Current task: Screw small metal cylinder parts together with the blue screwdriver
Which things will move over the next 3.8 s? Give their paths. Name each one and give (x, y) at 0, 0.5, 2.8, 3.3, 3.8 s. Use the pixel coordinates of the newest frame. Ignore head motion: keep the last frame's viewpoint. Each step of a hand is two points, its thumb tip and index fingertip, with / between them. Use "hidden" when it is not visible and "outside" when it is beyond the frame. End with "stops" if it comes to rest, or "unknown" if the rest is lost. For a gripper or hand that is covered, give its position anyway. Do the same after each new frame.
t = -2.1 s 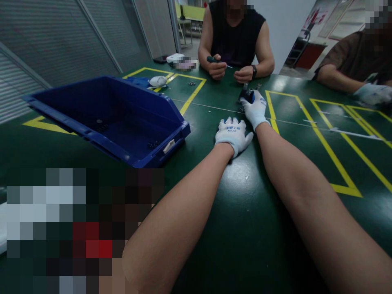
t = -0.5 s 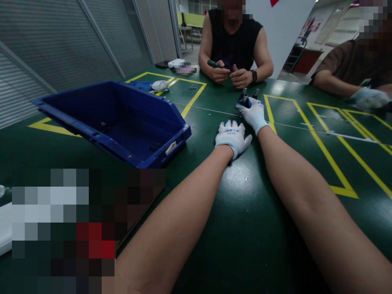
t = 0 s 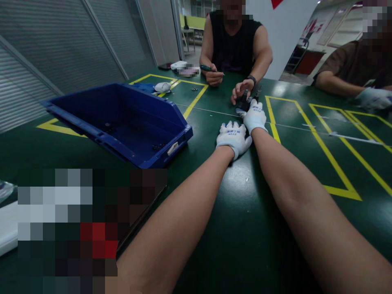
small black cylinder part with shaft and silver ring: hidden hidden outside outside (355, 181)
left hand: (252, 136)/(244, 127) (253, 145)/(244, 134) (195, 117)/(173, 118) unknown
right hand: (241, 110)/(250, 103) (286, 123)/(295, 103) outside (377, 185)/(388, 182) (331, 173)/(328, 168)

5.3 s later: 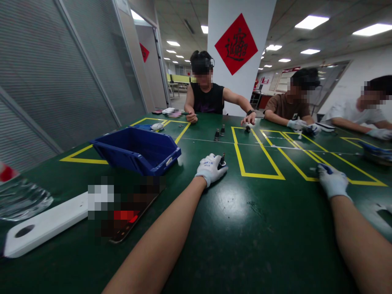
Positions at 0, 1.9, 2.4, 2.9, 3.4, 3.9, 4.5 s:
small black cylinder part with shaft and silver ring: (222, 163) (221, 162) (221, 163) (221, 162) (221, 163) (217, 156) (214, 147)
left hand: (227, 168)/(221, 162) (227, 168)/(220, 162) (227, 168)/(220, 162) (227, 168)/(220, 162) (227, 168)/(220, 162) (223, 159)/(214, 156) (211, 142)/(209, 134)
right hand: (318, 167)/(323, 169) (312, 166)/(323, 168) (277, 166)/(283, 163) (279, 167)/(282, 163) (283, 165)/(289, 157) (262, 159)/(264, 152) (218, 146)/(216, 140)

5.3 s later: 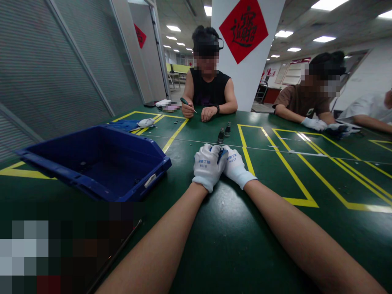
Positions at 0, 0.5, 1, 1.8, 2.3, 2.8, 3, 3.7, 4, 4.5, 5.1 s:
small black cylinder part with shaft and silver ring: (220, 154) (216, 156) (216, 154) (215, 155) (212, 158) (214, 169) (215, 169) (213, 167) (217, 164) (224, 144) (223, 134)
left hand: (226, 154)/(219, 151) (217, 153)/(212, 152) (218, 155)/(216, 147) (217, 156)/(215, 146) (214, 159)/(213, 147) (220, 174)/(214, 164) (220, 172)/(215, 166) (224, 168)/(207, 142) (221, 167)/(205, 142) (226, 167)/(211, 153) (228, 165)/(213, 152)
right hand: (220, 159)/(220, 153) (216, 163)/(216, 157) (217, 161)/(216, 149) (227, 154)/(228, 142) (228, 160)/(228, 147) (227, 157)/(225, 154) (221, 159)/(220, 153) (218, 158)/(221, 143) (214, 166)/(214, 156) (220, 146)/(225, 142) (221, 133)/(225, 131)

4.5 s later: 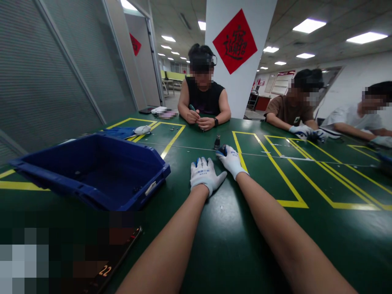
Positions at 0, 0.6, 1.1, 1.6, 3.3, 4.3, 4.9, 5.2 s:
small black cylinder part with shaft and silver ring: (222, 151) (220, 141) (224, 141) (220, 148) (248, 145) (337, 190) (255, 203) (221, 213)
right hand: (217, 153)/(221, 148) (218, 140)/(221, 138) (220, 138)/(225, 135) (243, 129)/(244, 129) (244, 144)/(249, 146) (326, 184)/(341, 183) (249, 209)/(253, 199) (212, 230)/(222, 197)

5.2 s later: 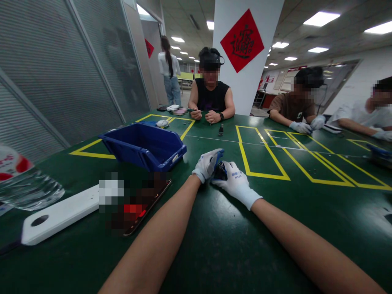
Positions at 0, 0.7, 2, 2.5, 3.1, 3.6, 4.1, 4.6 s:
small black cylinder part with shaft and silver ring: (220, 172) (219, 173) (218, 166) (220, 172) (221, 172) (227, 168) (226, 165) (229, 155)
left hand: (220, 156)/(225, 151) (207, 146)/(207, 144) (221, 162)/(218, 162) (222, 161)/(218, 162) (211, 149)/(213, 150) (233, 163)/(232, 161) (231, 167)/(225, 162) (226, 160)/(220, 154)
right hand: (214, 181)/(222, 164) (241, 170)/(239, 160) (220, 176)/(218, 159) (230, 167)/(230, 152) (217, 181)/(221, 163) (223, 177)/(224, 168) (227, 174)/(229, 168) (227, 160)/(231, 156)

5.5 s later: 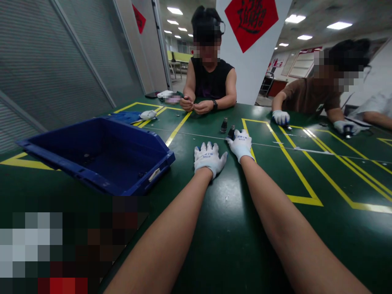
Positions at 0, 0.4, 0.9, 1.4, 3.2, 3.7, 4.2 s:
right hand: (227, 138)/(235, 133) (228, 131)/(232, 129) (230, 129)/(233, 125) (232, 124)/(236, 120) (255, 116)/(246, 119) (257, 118)/(250, 120) (259, 121)/(251, 122)

